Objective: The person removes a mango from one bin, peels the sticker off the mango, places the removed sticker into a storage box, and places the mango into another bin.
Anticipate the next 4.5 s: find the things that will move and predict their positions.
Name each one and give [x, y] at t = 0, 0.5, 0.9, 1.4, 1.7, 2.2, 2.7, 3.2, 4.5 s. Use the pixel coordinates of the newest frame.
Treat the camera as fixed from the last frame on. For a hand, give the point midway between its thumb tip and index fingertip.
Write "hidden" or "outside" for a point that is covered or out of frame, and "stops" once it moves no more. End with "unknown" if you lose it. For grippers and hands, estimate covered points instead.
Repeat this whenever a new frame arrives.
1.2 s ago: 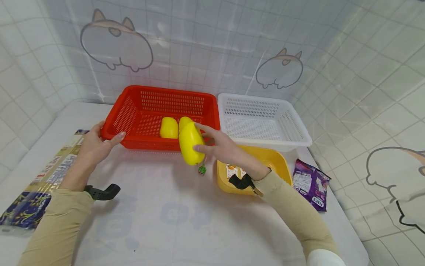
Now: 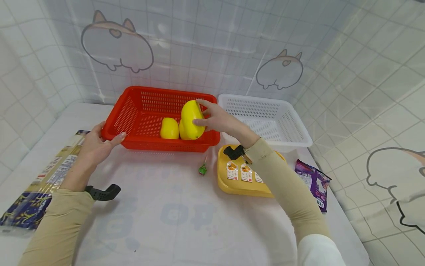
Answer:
yellow mango: [193, 120] [192, 114] [193, 113] [196, 116] [200, 117] [201, 120] [200, 122] [197, 126] [191, 131]
yellow mango: [186, 130] [186, 130] [186, 130] [186, 130] [186, 130] [186, 130] [185, 130] [181, 131] [172, 131]
yellow mango: [170, 129] [170, 129] [170, 129] [170, 129] [170, 129] [170, 129] [168, 130] [163, 131] [154, 131]
right hand: [187, 111] [185, 106] [186, 105] [189, 107] [190, 107] [190, 110] [189, 112] [188, 116] [184, 123]

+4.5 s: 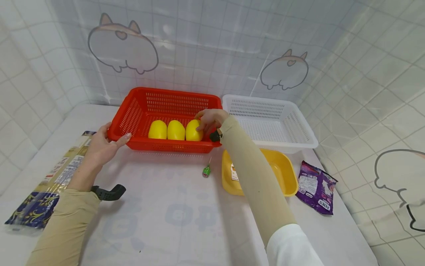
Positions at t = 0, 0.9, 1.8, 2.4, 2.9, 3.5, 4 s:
right hand: [188, 124] [188, 120] [187, 120] [194, 124] [214, 133] [238, 141] [247, 143]

